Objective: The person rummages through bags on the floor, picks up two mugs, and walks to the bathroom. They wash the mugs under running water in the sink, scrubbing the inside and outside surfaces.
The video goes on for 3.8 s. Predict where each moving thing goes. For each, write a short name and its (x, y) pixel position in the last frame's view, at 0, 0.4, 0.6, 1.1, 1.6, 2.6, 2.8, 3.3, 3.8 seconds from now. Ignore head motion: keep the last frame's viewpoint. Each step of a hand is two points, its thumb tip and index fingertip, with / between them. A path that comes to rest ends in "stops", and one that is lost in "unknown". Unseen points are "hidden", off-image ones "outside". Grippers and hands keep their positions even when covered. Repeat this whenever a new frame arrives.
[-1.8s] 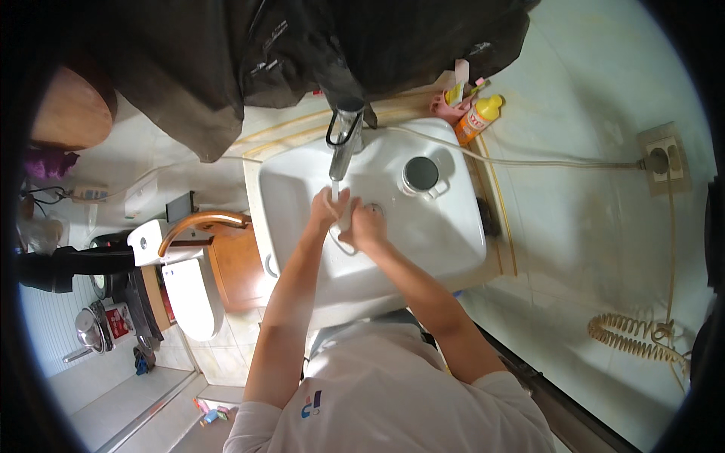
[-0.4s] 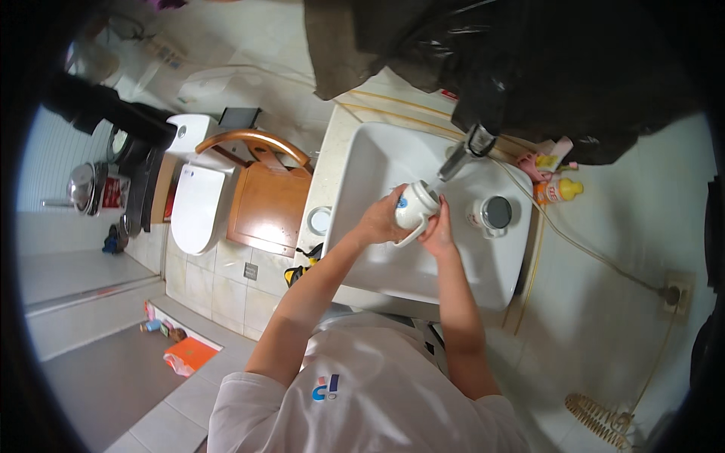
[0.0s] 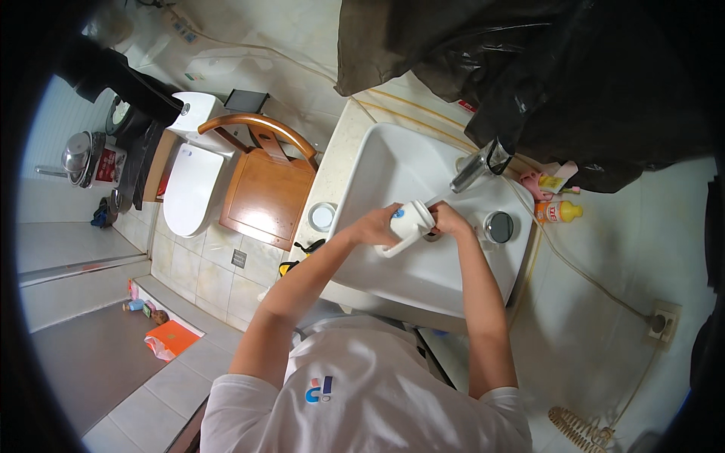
white mug with blue print: (410, 223) (404, 229) (414, 219) (424, 218) (419, 223) (418, 222) (421, 222) (433, 223) (436, 214)
left hand: (402, 248)/(407, 209) (411, 230)/(416, 223) (422, 237)/(402, 207) (417, 240)/(412, 202) (415, 222)/(434, 221) (423, 226)/(432, 224) (428, 222)/(428, 214) (437, 200)/(432, 184) (445, 194)/(438, 195)
right hand: (420, 219)/(418, 221) (423, 195)/(416, 198) (426, 192)/(424, 192) (426, 187)/(426, 192) (443, 188)/(432, 187) (436, 188)/(428, 188) (442, 196)/(432, 192) (454, 220)/(437, 212) (425, 226)/(445, 210)

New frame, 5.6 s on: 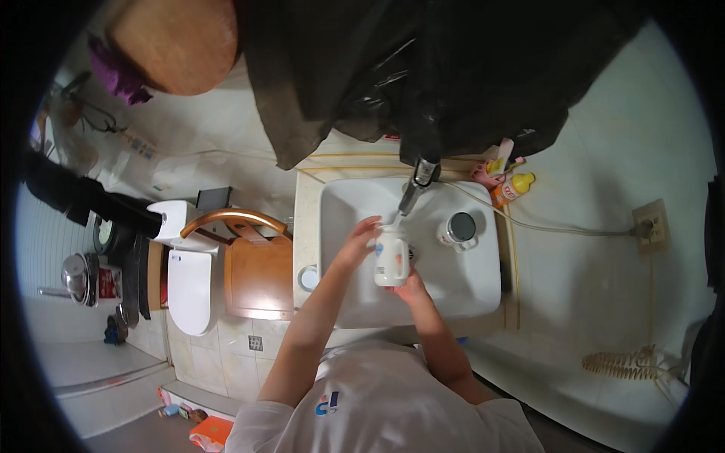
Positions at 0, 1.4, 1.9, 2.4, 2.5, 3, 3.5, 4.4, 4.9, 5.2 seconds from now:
white mug with blue print: (391, 258) (366, 242) (366, 271) (368, 272) (364, 255) (354, 219) (357, 215) (364, 214) stops
white mug with pink floral print: (457, 231) (457, 231) (457, 231) (457, 231) (457, 231) (455, 232) (448, 249) (418, 310) (425, 282) (430, 286)
round mug lid with dark mirrored top: (461, 226) (461, 226) (461, 226) (461, 226) (461, 226) (459, 226) (454, 231) (403, 286) (393, 282) (394, 285)
left hand: (375, 231)/(382, 224) (364, 255)/(367, 222) (376, 272)/(374, 260) (379, 280)/(372, 262) (375, 273)/(362, 247) (372, 230)/(351, 210) (362, 229)/(346, 203) (410, 292)/(419, 275) (396, 304)/(402, 255) (402, 288)/(397, 261)
right hand: (400, 258)/(385, 257) (366, 245)/(370, 247) (376, 242)/(381, 257) (420, 272)/(416, 280) (425, 277)/(423, 281) (456, 248)/(467, 241) (451, 261)/(455, 262) (418, 305)/(445, 296) (406, 299)/(418, 295) (418, 306)/(430, 300)

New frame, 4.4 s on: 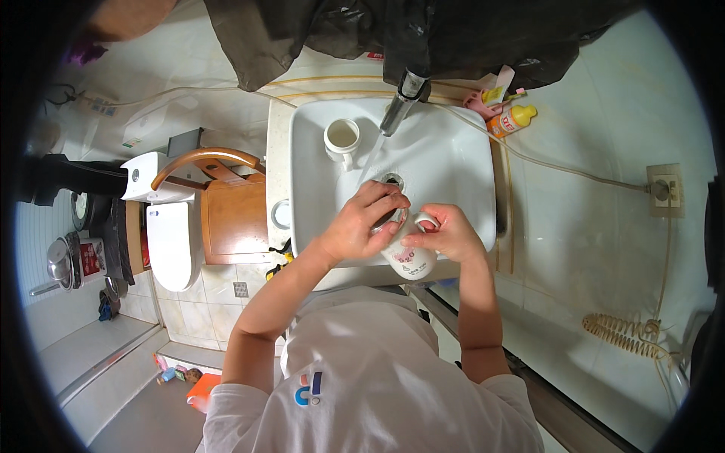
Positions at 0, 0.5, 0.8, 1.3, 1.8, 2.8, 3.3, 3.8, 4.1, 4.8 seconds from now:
white mug with pink floral print: (406, 248) (413, 214) (419, 219) (440, 207) (481, 212) (487, 276) (431, 201) (423, 187) (411, 184) (384, 180)
round mug lid with dark mirrored top: (386, 217) (374, 213) (376, 217) (370, 211) (396, 222) (343, 216) stops
left hand: (395, 226)/(406, 206) (380, 240)/(386, 183) (386, 221)/(380, 190) (345, 221)/(386, 181) (357, 237)/(426, 191) (343, 206)/(343, 189) (382, 65)/(399, 89) (375, 73)/(398, 96) (350, 98)/(354, 97) (345, 162)/(339, 171)
right hand: (405, 241)/(436, 231) (392, 234)/(405, 230) (405, 243)/(419, 236) (446, 237)/(466, 232) (474, 248)/(496, 236) (491, 348)/(507, 337) (427, 228)/(447, 232) (414, 210)/(431, 215) (404, 202)/(418, 206) (381, 190)/(393, 195)

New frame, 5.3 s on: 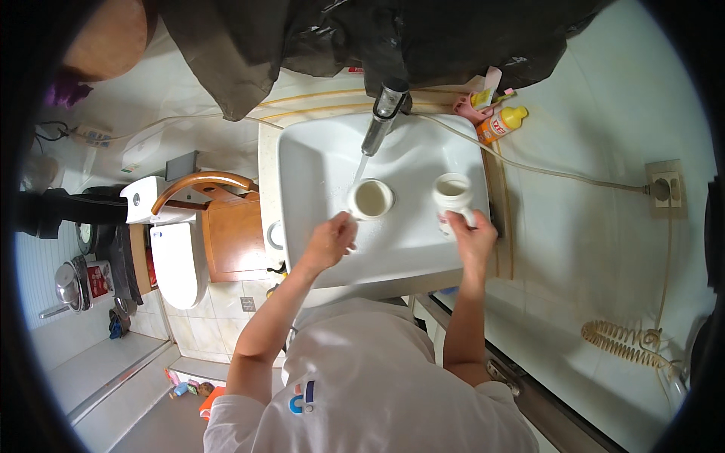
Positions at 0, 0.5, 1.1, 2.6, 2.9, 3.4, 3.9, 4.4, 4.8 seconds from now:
white mug with blue print: (369, 200) (443, 182) stops
white mug with pink floral print: (453, 200) (491, 235) (393, 209) (353, 202) (353, 204) (351, 199) (379, 189) (369, 197) (383, 198)
left hand: (353, 225)/(354, 227) (432, 201)/(429, 200) (355, 199)/(360, 196) (347, 170)/(344, 176) (355, 171)/(354, 178) (333, 159)/(334, 169) (357, 168)/(364, 173) (360, 164)/(364, 173) (367, 178)/(368, 179)
right hand: (449, 215)/(456, 213) (493, 254)/(501, 258) (398, 215)/(411, 224) (356, 171)/(356, 172) (349, 166)/(337, 179) (365, 183)/(357, 180) (395, 176)/(379, 179) (374, 210)/(386, 187) (400, 190)/(384, 190)

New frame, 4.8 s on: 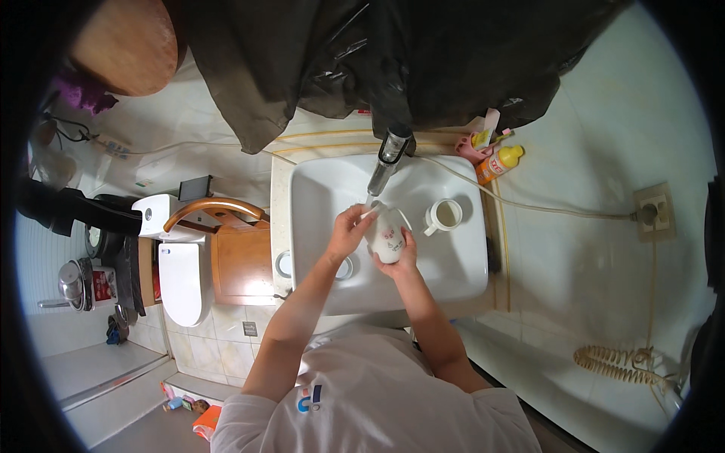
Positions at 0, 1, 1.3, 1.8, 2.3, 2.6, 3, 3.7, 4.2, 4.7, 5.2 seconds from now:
white mug with pink floral print: (386, 234) (379, 242) (377, 241) (377, 239) (380, 241) (380, 240) (379, 237) (379, 242) (388, 241) (374, 235) (373, 241)
left hand: (372, 215)/(373, 216) (363, 227)/(367, 226) (367, 217)/(371, 222) (369, 211)/(370, 222) (368, 218)/(372, 221) (366, 215)/(369, 220) (365, 212)/(368, 215) (364, 212)/(366, 220) (386, 231)/(375, 229) (371, 214)/(369, 214) (367, 211)/(366, 219)
right hand: (403, 227)/(388, 226) (399, 237)/(376, 239) (396, 241)/(374, 239) (378, 257)/(390, 235) (398, 239)/(377, 239) (401, 234)/(396, 232) (380, 247)/(396, 229) (388, 240)/(398, 230) (410, 230)/(397, 232) (383, 242)/(390, 226) (392, 235)/(376, 237)

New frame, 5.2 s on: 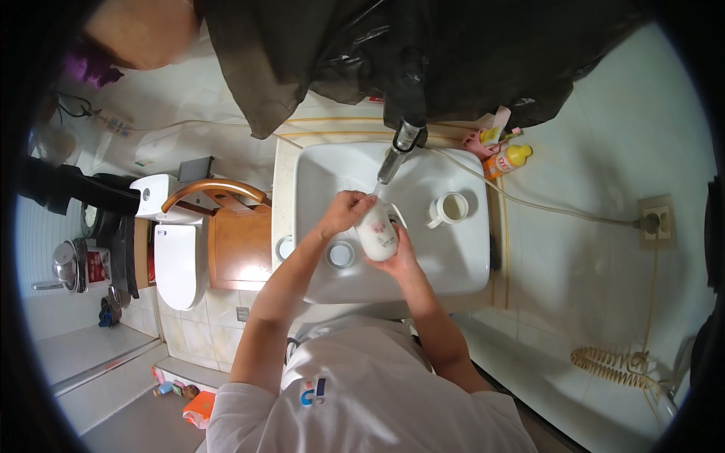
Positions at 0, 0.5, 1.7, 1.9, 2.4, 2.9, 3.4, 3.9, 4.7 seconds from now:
white mug with pink floral print: (376, 230) (371, 223) (382, 239) (387, 240) (389, 236) (391, 239) (393, 241) (394, 241) (391, 248)
left hand: (373, 199)/(371, 207) (358, 193)/(362, 199) (349, 232)/(360, 226) (353, 233)/(357, 226) (358, 246)/(365, 222) (377, 256)/(372, 221) (377, 263)/(376, 222) (371, 266)/(376, 222) (366, 278)/(373, 228)
right hand: (396, 226)/(379, 226) (384, 201)/(379, 207) (403, 204)/(386, 206) (407, 204)/(389, 208) (423, 208)/(403, 205) (434, 205)/(415, 207) (435, 204)/(414, 210) (436, 203)/(416, 208) (437, 208)/(417, 213)

